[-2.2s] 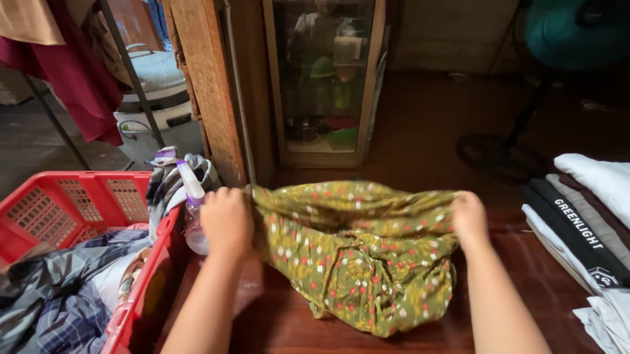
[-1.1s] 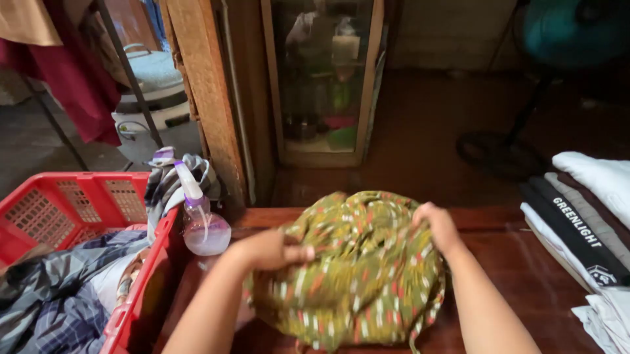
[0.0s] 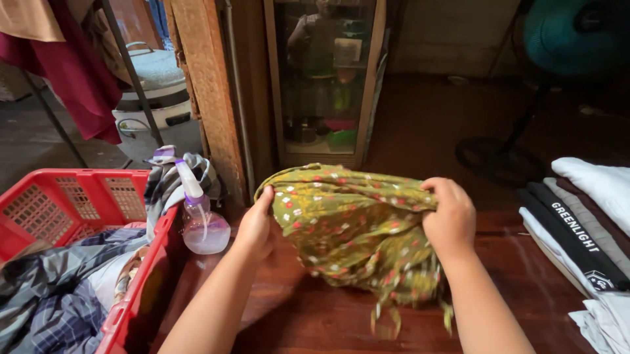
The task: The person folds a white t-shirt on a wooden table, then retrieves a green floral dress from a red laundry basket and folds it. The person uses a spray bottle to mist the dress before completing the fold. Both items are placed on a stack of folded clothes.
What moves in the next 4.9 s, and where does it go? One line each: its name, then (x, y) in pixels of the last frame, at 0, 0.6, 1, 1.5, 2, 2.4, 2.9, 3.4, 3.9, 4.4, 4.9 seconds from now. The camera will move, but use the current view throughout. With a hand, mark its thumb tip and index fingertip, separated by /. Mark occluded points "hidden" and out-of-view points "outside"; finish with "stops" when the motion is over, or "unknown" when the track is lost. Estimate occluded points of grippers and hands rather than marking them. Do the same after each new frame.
green floral dress: (360, 228) (350, 258) (345, 235) (349, 242) (344, 242) (347, 241) (361, 248) (345, 236) (344, 249) stops
left hand: (274, 186)/(285, 193) (304, 227)/(301, 217) (293, 207)/(297, 199) (338, 271)/(354, 224) (273, 205)/(276, 189) (316, 249)/(310, 240) (322, 218)/(328, 219) (278, 217)/(282, 200) (334, 251)/(339, 201) (300, 203)/(305, 209) (309, 207)/(322, 190)
right hand: (432, 207)/(417, 193) (366, 260)/(373, 216) (403, 219)/(388, 182) (360, 231)/(359, 226) (412, 198)/(412, 194) (367, 228)/(375, 237) (359, 234)/(367, 182) (404, 205)/(408, 193) (377, 211)/(382, 195) (375, 215)/(372, 215) (340, 236)/(343, 232)

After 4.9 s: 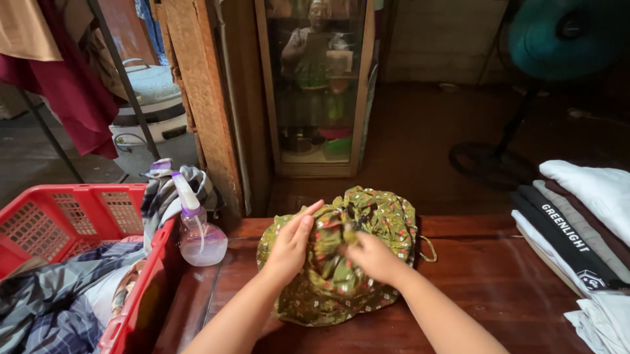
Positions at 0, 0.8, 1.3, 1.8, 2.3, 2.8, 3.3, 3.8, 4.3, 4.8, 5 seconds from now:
green floral dress: (340, 256) (338, 254) (340, 253) (330, 245) (325, 248) (325, 256) (319, 247) (320, 253) (315, 254) (322, 250) (329, 247)
left hand: (309, 216)/(321, 199) (344, 262)/(327, 238) (319, 234)/(317, 244) (252, 193)/(256, 193) (327, 268)/(327, 265) (273, 236)/(269, 244) (349, 284)/(351, 283) (320, 238)/(309, 216) (337, 252)/(326, 261) (323, 245)/(338, 234) (315, 235)/(318, 222)
right hand: (339, 245)/(342, 241) (353, 231)/(337, 239) (339, 259)/(343, 230) (335, 254)/(340, 215) (343, 267)/(348, 255) (410, 226)/(405, 219) (336, 269)/(339, 249) (380, 236)/(376, 232) (356, 263)/(348, 265) (389, 254)/(396, 210) (392, 253)/(397, 227)

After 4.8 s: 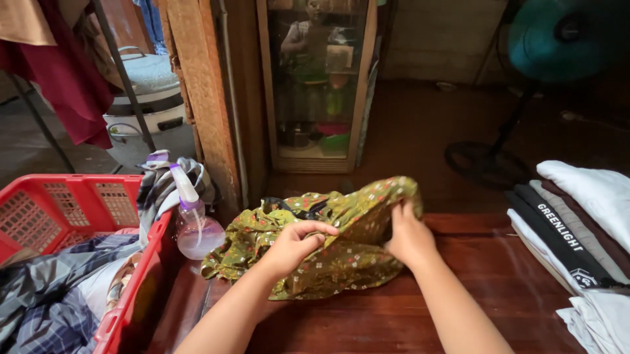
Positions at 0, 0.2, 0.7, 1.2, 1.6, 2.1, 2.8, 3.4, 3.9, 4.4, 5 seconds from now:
green floral dress: (320, 244) (326, 241) (304, 241) (304, 244) (307, 245) (314, 240) (336, 242) (350, 226) (329, 220) (355, 198) (343, 270)
left hand: (321, 238)/(336, 228) (313, 229)/(315, 215) (337, 249)/(332, 236) (320, 227)/(327, 220) (309, 225)/(316, 209) (336, 271)/(327, 235) (303, 277)/(295, 229) (312, 206)/(319, 185) (325, 231)/(328, 225) (299, 189)/(293, 180) (298, 318)/(293, 316)
right hand: (386, 248)/(394, 205) (388, 248)/(394, 222) (347, 261)/(367, 237) (335, 260)/(349, 236) (368, 236)/(360, 231) (471, 184)/(461, 194) (407, 272)/(393, 251) (399, 243)/(397, 229) (397, 212)/(385, 215) (425, 199)/(419, 193) (420, 305)/(419, 286)

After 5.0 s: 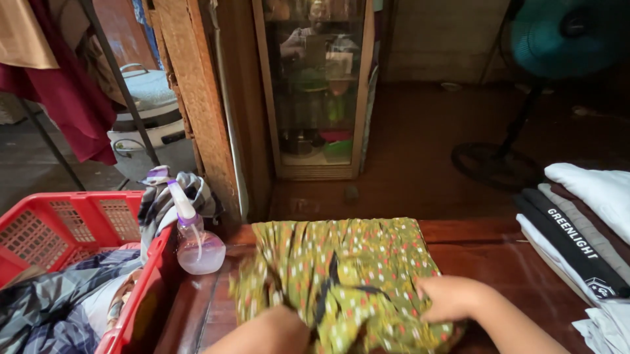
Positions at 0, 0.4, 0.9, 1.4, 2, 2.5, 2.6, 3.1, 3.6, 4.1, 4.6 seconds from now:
green floral dress: (345, 285) (343, 288) (357, 297) (358, 280) (359, 295) (365, 291) stops
left hand: (300, 337)/(295, 333) (305, 238)/(281, 224) (261, 232)/(261, 233) (244, 219)/(242, 209) (307, 239)/(312, 229) (353, 265)/(350, 265) (346, 266)/(344, 269) (363, 275)/(358, 270) (358, 270)/(349, 263) (354, 268)/(349, 265) (356, 264)/(357, 253)
right hand: (424, 321)/(422, 301) (421, 305)/(437, 319) (462, 273)/(461, 269) (470, 202)/(468, 203) (416, 227)/(413, 217) (357, 252)/(353, 251) (359, 252)/(355, 251) (369, 256)/(359, 244) (385, 263)/(385, 258) (367, 248)/(357, 243) (360, 242)/(360, 240)

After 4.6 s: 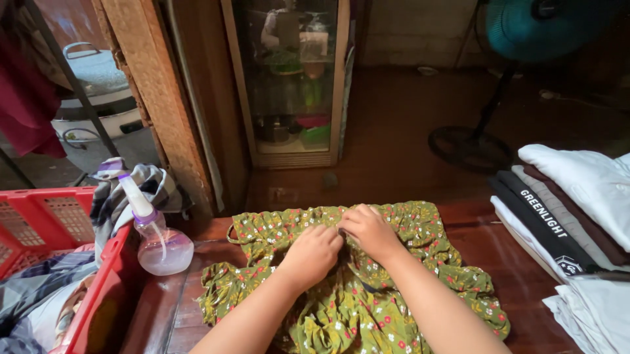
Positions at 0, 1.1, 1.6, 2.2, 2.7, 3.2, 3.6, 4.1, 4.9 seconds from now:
green floral dress: (349, 277) (364, 271) (360, 273) (349, 273) (348, 275) (358, 275) (336, 283) (356, 283) (356, 283)
clear spray bottle with purple and white nozzle: (157, 233) (157, 233) (157, 233) (157, 233) (157, 233) (157, 233) (157, 233) (179, 256) (301, 250)
left hand: (337, 253)/(338, 242) (279, 236)/(252, 218) (255, 224)/(248, 220) (233, 226)/(230, 214) (245, 227)/(230, 209) (255, 266)/(239, 253) (188, 233)/(157, 227) (215, 248)/(214, 216) (351, 246)/(332, 236)
right hand: (340, 230)/(341, 228) (401, 222)/(405, 208) (352, 258)/(355, 228) (421, 207)/(420, 210) (437, 204)/(434, 208) (384, 216)/(386, 212) (293, 289)/(298, 247) (293, 272)/(294, 243) (444, 226)/(443, 226)

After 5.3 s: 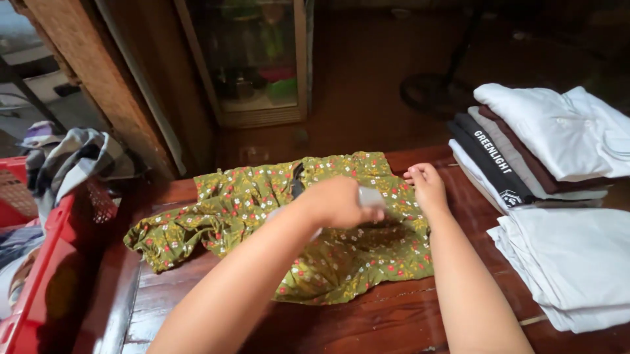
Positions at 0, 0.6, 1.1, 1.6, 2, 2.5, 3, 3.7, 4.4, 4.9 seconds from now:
green floral dress: (315, 226) (315, 226) (297, 245) (269, 259) (266, 258) (289, 254) (296, 254) (280, 254) (275, 252) (293, 242)
clear spray bottle with purple and white nozzle: (325, 211) (104, 240) (122, 176) (171, 209) (175, 258) (148, 230) (265, 205) (106, 194) (91, 217) (91, 217)
left hand: (383, 215)/(354, 207) (182, 214)/(155, 217) (129, 156)/(88, 137) (188, 203)/(190, 190) (224, 252)/(226, 239) (187, 209)/(177, 219) (313, 184)/(299, 197) (116, 176)/(60, 149) (215, 188)/(203, 143) (238, 211)/(210, 193)
right hand: (412, 168)/(409, 168) (397, 171)/(393, 169) (297, 270)/(283, 237) (280, 323)/(285, 323) (300, 197)/(295, 183) (357, 188)/(367, 166) (388, 173)/(390, 149) (318, 217)/(315, 212) (302, 290)/(314, 277) (345, 209)/(357, 175)

